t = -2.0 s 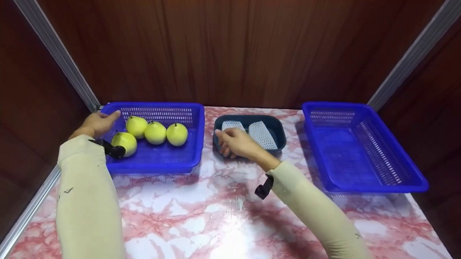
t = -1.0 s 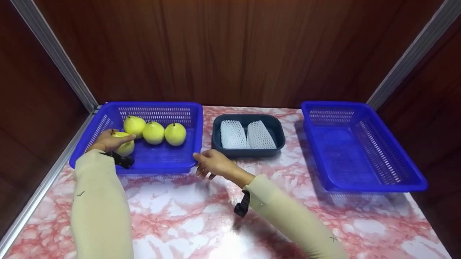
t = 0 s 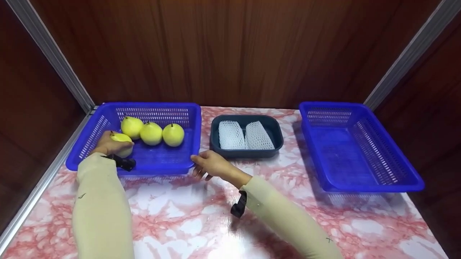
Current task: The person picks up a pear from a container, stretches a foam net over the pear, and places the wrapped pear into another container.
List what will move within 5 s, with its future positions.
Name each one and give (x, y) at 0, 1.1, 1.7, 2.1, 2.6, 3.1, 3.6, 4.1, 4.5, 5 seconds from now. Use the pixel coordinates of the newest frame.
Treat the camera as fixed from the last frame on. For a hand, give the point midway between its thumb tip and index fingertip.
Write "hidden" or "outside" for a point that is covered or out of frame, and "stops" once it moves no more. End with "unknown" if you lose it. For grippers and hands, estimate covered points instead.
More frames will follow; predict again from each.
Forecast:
yellow pear: (121, 145) (121, 145) (120, 137) (124, 132) (141, 132) (172, 145) (195, 153) (209, 162) (220, 170) (236, 182)
left hand: (127, 137) (127, 137) (130, 130) (133, 124) (146, 125) (175, 138) (200, 148) (215, 158) (226, 165) (238, 177)
right hand: (195, 160) (195, 160) (195, 160) (200, 157) (209, 145) (209, 144) (210, 151) (218, 158) (228, 165) (245, 176)

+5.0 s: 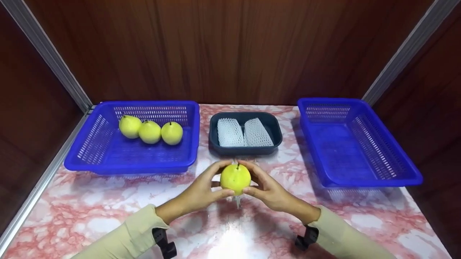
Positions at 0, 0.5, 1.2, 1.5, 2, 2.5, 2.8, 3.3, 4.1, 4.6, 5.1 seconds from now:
yellow pear: (236, 179) (246, 188) (248, 180) (249, 177) stops
left hand: (237, 174) (248, 183) (249, 175) (249, 172) (250, 170) (234, 156) (223, 152) (219, 146) stops
right hand: (244, 173) (254, 182) (256, 176) (256, 172) (256, 171) (257, 171) (257, 171) (256, 172) (256, 171) (265, 157) (277, 132)

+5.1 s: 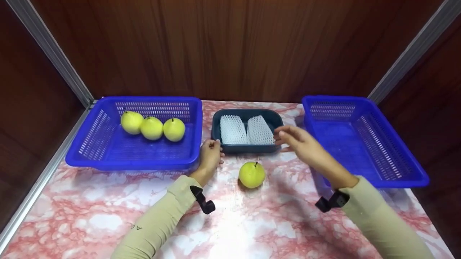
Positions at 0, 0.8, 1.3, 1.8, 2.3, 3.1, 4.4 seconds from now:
white foam net sleeve: (261, 130) (261, 130) (261, 130) (260, 130) (260, 128) (263, 122) (273, 125)
left hand: (223, 140) (223, 140) (224, 141) (224, 141) (223, 141) (223, 140) (230, 147)
right hand: (281, 130) (277, 114) (272, 128) (269, 134) (271, 132) (274, 121) (282, 126)

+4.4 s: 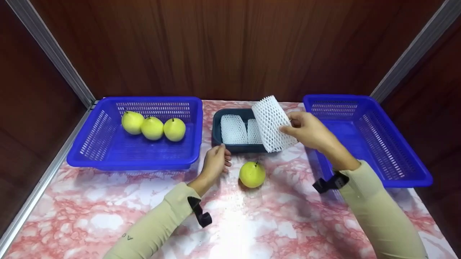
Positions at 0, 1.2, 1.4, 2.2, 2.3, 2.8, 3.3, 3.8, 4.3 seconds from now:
white foam net sleeve: (274, 124) (267, 155) (264, 157) (267, 161) (268, 161) (252, 156) (259, 153) (261, 159) (256, 166)
left hand: (231, 147) (253, 131) (252, 132) (257, 136) (257, 135) (257, 137) (255, 139) (250, 142) (245, 155)
right hand: (283, 125) (275, 153) (273, 156) (276, 126) (273, 128) (270, 140) (273, 138) (268, 149) (265, 156)

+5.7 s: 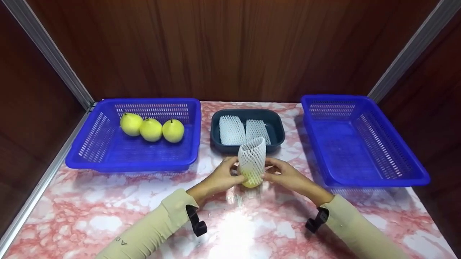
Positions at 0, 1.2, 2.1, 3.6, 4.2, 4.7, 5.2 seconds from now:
yellow pear: (251, 176) (251, 174) (251, 176) (251, 170) (253, 152) (255, 148) (258, 146)
white foam net sleeve: (252, 160) (251, 168) (251, 173) (251, 168) (253, 152) (255, 148) (257, 146)
left hand: (250, 166) (252, 167) (253, 172) (254, 162) (255, 144) (255, 139) (250, 139)
right hand: (263, 166) (261, 166) (260, 172) (260, 165) (268, 149) (269, 145) (275, 142)

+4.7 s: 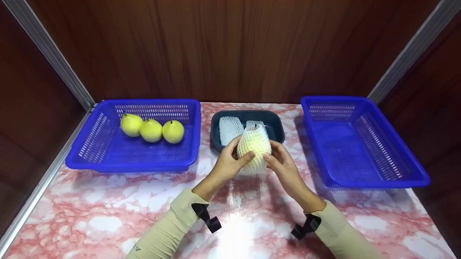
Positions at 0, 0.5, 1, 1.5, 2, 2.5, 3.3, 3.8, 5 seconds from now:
yellow pear: (254, 149) (257, 147) (257, 147) (259, 147) (258, 149) (260, 146) (259, 148) (261, 152) (295, 139)
white foam net sleeve: (254, 149) (257, 147) (257, 147) (259, 146) (258, 147) (260, 145) (259, 146) (261, 152) (296, 137)
left hand: (254, 140) (249, 140) (252, 144) (250, 142) (253, 148) (253, 146) (253, 147) (256, 152) (263, 141)
right hand: (268, 146) (274, 143) (271, 147) (276, 144) (272, 141) (276, 142) (266, 145) (268, 149) (303, 132)

